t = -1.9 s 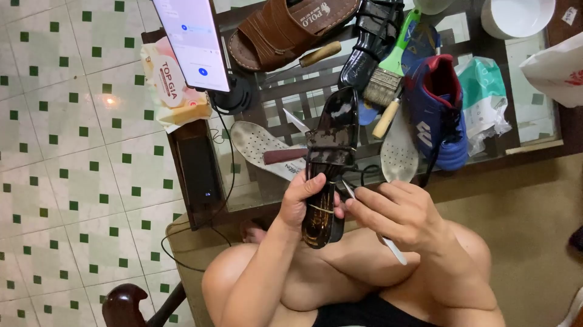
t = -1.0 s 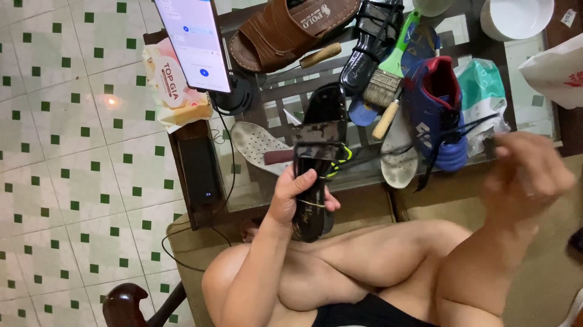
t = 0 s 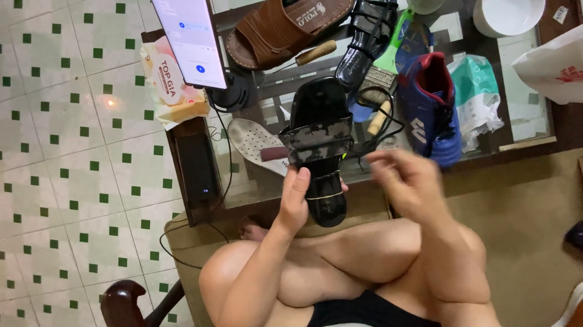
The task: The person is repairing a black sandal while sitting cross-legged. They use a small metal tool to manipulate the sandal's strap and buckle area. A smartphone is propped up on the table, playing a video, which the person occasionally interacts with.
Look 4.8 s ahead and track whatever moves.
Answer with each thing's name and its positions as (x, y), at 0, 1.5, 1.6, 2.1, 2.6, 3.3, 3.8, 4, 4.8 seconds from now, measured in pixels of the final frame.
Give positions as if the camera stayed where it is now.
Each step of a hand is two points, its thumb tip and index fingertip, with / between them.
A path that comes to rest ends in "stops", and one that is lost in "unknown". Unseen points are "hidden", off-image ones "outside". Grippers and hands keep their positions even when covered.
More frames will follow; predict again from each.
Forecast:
black sandal with worn patterned strap: (322, 150) (335, 150) (343, 141) (356, 134) (363, 126) (368, 124) stops
metal tweezers: hidden (367, 155) (370, 152) (381, 142) (386, 142) (391, 141) stops
left hand: (301, 167)/(318, 158) (342, 183)/(326, 153) (325, 162)/(310, 141) (247, 117)/(209, 95) (240, 104)/(206, 83) (223, 85)/(164, 59) (238, 101)/(188, 88) (238, 104)/(190, 90) (239, 87)/(181, 67)
right hand: (377, 166)/(367, 161) (344, 159)/(346, 168) (352, 151)/(355, 164) (361, 143)/(366, 154) (367, 138)/(371, 148) (372, 136)/(376, 144) stops

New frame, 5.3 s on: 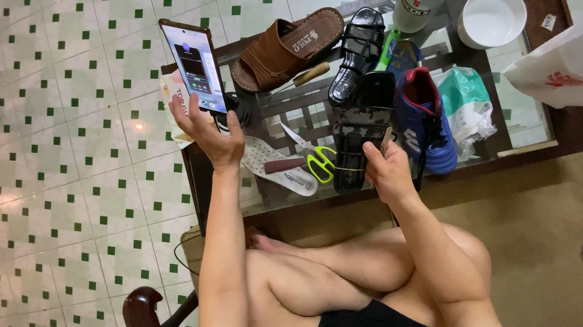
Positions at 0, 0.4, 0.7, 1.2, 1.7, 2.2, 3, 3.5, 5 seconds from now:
black sandal with worn patterned strap: (362, 133) (361, 132) (361, 132) (361, 132) (362, 133) (362, 133) (362, 133) (362, 134) (334, 150)
metal tweezers: (384, 146) (384, 145) (385, 144) (384, 146) (384, 146) (385, 146) (384, 147) (385, 147) (374, 161)
left hand: (233, 109)/(198, 90) (239, 108)/(212, 85) (201, 107)/(169, 93) (204, 100)/(177, 84) (196, 96)/(177, 76) (170, 64)/(180, 56) (171, 68)/(178, 59) (171, 96)/(146, 86) (353, 172)/(336, 157)
right hand: (366, 144)/(369, 152) (366, 142)/(368, 150) (366, 142)/(369, 150) (366, 143)/(369, 151) (366, 142)/(369, 152) (369, 146)/(371, 151) (368, 146)/(370, 151) (366, 143)/(369, 150) (350, 159)/(352, 165)

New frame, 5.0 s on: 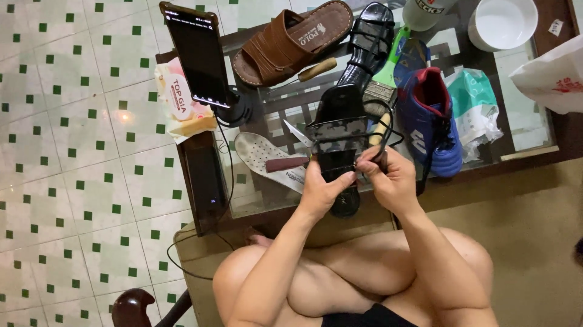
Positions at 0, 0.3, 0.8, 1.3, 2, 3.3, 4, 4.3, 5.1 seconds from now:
black sandal with worn patterned strap: (340, 151) (337, 151) (333, 151) (337, 151) (328, 148) (342, 151) (350, 148) (353, 145) (335, 150)
metal tweezers: (383, 163) (381, 163) (377, 167) (377, 170) (371, 179) (369, 174) (374, 169) (377, 167) (362, 178)
left hand: (360, 174)/(342, 158) (354, 173)/(338, 158) (349, 168)/(336, 158) (345, 168)/(333, 158) (341, 166)/(327, 152) (355, 186)/(340, 162) (233, 87)/(197, 77) (250, 114)/(225, 91) (334, 172)/(333, 169)
right hand: (358, 161)/(359, 166) (356, 160)/(356, 167) (352, 167)/(353, 168) (352, 170)/(353, 168) (345, 177)/(345, 171) (351, 179)/(352, 189) (355, 165)/(358, 182) (357, 164)/(359, 180) (345, 174)/(354, 194)

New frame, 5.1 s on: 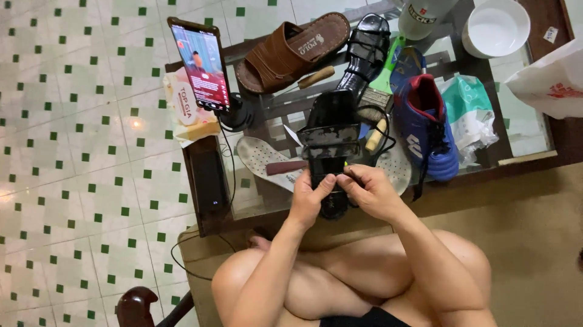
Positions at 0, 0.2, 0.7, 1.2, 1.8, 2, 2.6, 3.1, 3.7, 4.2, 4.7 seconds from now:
black sandal with worn patterned strap: (331, 153) (320, 151) (325, 154) (325, 155) (324, 155) (324, 156) (316, 154) (319, 154) (321, 156) (324, 160) (325, 162)
metal tweezers: (357, 180) (355, 182) (352, 199) (353, 203) (349, 201) (347, 203) (395, 194) (377, 205) (378, 203) (382, 199) (368, 217)
left hand: (330, 175)/(330, 172) (325, 169)/(327, 164) (335, 174)/(330, 173) (339, 177)/(333, 174) (339, 182)/(329, 172) (341, 183)/(327, 174) (335, 184)/(327, 174) (340, 188)/(329, 172) (339, 190)/(327, 173) (331, 197)/(326, 177) (328, 199)/(327, 180)
right hand: (340, 177)/(349, 195) (340, 179)/(348, 195) (346, 194)/(348, 198) (346, 197)/(347, 206) (342, 198)/(351, 210) (341, 204)/(353, 214) (408, 211)/(376, 183) (376, 220)/(361, 201) (362, 204)/(352, 194) (375, 204)/(358, 192) (355, 221)/(338, 203)

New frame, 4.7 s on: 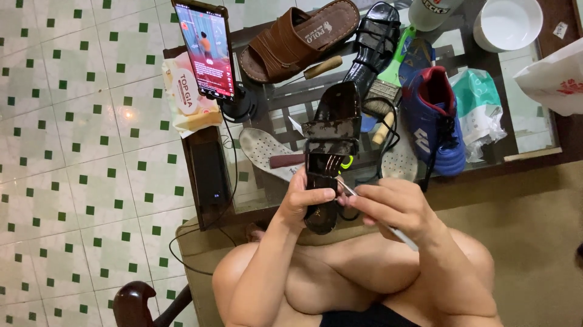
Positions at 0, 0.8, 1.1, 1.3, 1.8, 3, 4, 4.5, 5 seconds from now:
black sandal with worn patterned strap: (330, 156) (329, 156) (330, 157) (329, 157) (329, 157) (329, 156) (340, 158) (345, 161) (346, 159)
metal tweezers: (378, 214) (374, 212) (373, 219) (370, 217) (380, 208) (362, 215) (371, 206) (374, 209) (359, 198)
left hand: (333, 194)/(331, 175) (328, 196)/(327, 175) (330, 196)/(328, 174) (332, 196)/(328, 175) (335, 195)/(329, 173) (345, 194)/(332, 168) (351, 196)/(340, 174) (350, 200)/(341, 175) (356, 194)/(341, 171)
right hand: (364, 218)/(346, 199) (371, 229)/(348, 200) (365, 230)/(346, 202) (361, 225)/(345, 203) (362, 203)/(350, 193) (352, 204)/(341, 202) (365, 183)/(345, 178) (359, 185)/(351, 185) (361, 181)/(354, 178)

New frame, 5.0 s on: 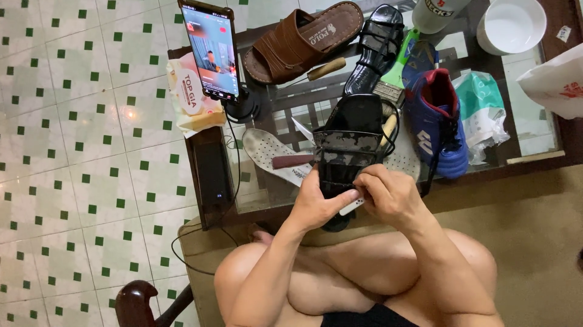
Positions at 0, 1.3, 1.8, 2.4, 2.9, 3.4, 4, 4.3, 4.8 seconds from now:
black sandal with worn patterned strap: (348, 161) (334, 151) (329, 148) (322, 146) (323, 150) (338, 154) (340, 142) (338, 141) (342, 134)
metal tweezers: (361, 200) (398, 183) (390, 200) (366, 211) (354, 220) (371, 175) (376, 167) (370, 169) (377, 160)
left hand: (358, 195)/(343, 173) (342, 192)/(342, 168) (330, 193)/(331, 157) (330, 190)/(326, 155) (350, 190)/(329, 165) (358, 200)/(339, 168) (359, 199)/(340, 164) (355, 199)/(334, 162) (362, 206)/(323, 157)
right hand: (363, 183)/(357, 179) (372, 169)/(367, 164) (380, 196)/(365, 179) (365, 197)/(357, 188) (358, 200)/(351, 193) (354, 188)/(352, 188) (362, 167)/(355, 173) (351, 181)/(350, 178) (362, 167)/(357, 167)

